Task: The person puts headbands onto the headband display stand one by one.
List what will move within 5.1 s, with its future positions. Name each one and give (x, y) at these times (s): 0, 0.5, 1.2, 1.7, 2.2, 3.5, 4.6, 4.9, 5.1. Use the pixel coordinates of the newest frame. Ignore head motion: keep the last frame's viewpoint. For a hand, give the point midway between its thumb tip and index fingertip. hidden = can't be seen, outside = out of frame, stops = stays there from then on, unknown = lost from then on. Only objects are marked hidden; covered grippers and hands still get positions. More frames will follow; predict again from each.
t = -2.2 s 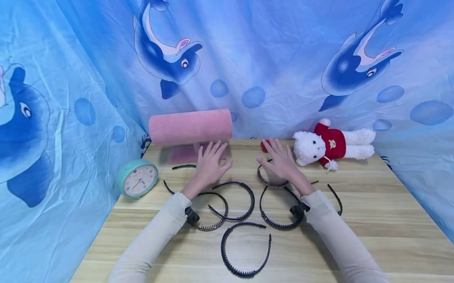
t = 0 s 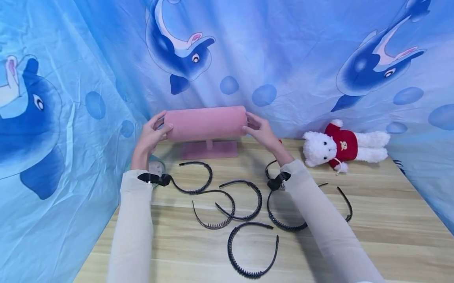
pink headband display stand: (206, 127) (225, 126) (240, 125) stops
black toothed headband: (233, 263) (233, 263) (233, 263) (233, 263) (233, 263) (231, 248) (233, 222) (231, 214) (231, 213)
left hand: (163, 117) (183, 114) (199, 113) stops
right hand: (240, 119) (260, 120) (276, 119) (270, 128) (236, 218) (228, 225) (243, 195) (240, 203) (239, 207)

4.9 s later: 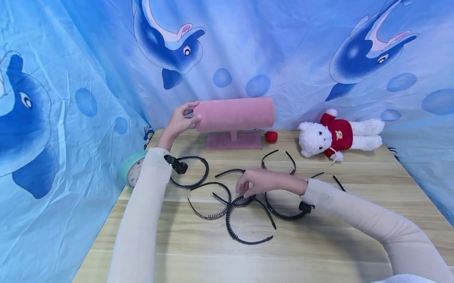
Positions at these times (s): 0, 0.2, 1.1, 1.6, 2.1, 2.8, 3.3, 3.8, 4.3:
black toothed headband: (229, 209) (229, 208) (237, 187) (253, 169) (275, 136) (294, 103) (291, 96) (279, 103) (273, 109)
right hand: (238, 198) (237, 202) (247, 184) (262, 170) (288, 142) (307, 114) (295, 107) (280, 108) (271, 112)

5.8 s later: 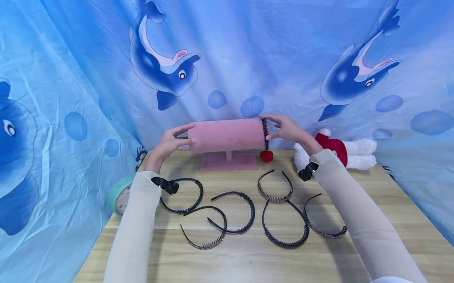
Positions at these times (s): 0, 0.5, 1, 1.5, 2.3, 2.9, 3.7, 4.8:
black toothed headband: (265, 131) (263, 132) (256, 133) (250, 133) (237, 134) (230, 134) (220, 135) (208, 135)
right hand: (260, 127) (257, 128) (251, 129) (244, 129) (231, 129) (223, 129) (214, 130) (201, 130)

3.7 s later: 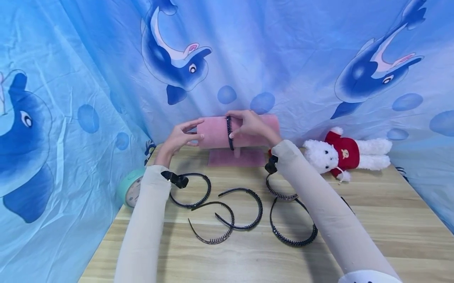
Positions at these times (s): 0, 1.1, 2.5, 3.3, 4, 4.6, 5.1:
black toothed headband: (230, 131) (217, 131) (210, 131) stops
right hand: (224, 126) (211, 126) (209, 131) (238, 164) (276, 189) (287, 198) (286, 200)

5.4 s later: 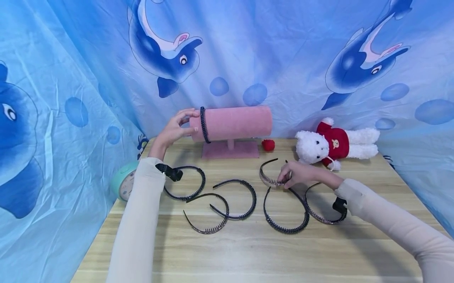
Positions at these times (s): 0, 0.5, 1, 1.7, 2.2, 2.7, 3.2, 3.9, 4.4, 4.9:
pinkish-brown toothed headband: (275, 183) (275, 161) (277, 147) (278, 141) (285, 137) (285, 122) (282, 119) (277, 114) (271, 114) (271, 115)
right hand: (279, 187) (279, 167) (280, 154) (279, 147) (284, 141) (283, 128) (280, 124) (275, 115) (269, 115) (267, 116)

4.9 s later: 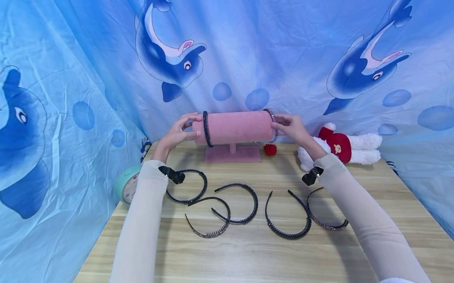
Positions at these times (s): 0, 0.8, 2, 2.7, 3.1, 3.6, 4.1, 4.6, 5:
pinkish-brown toothed headband: (273, 119) (272, 121) (271, 123) (270, 123) (270, 123) (268, 124) (265, 124) (261, 124) (255, 124)
right hand: (269, 120) (270, 122) (268, 121) (266, 120) (264, 121) (263, 123) (261, 122) (256, 123) (250, 123)

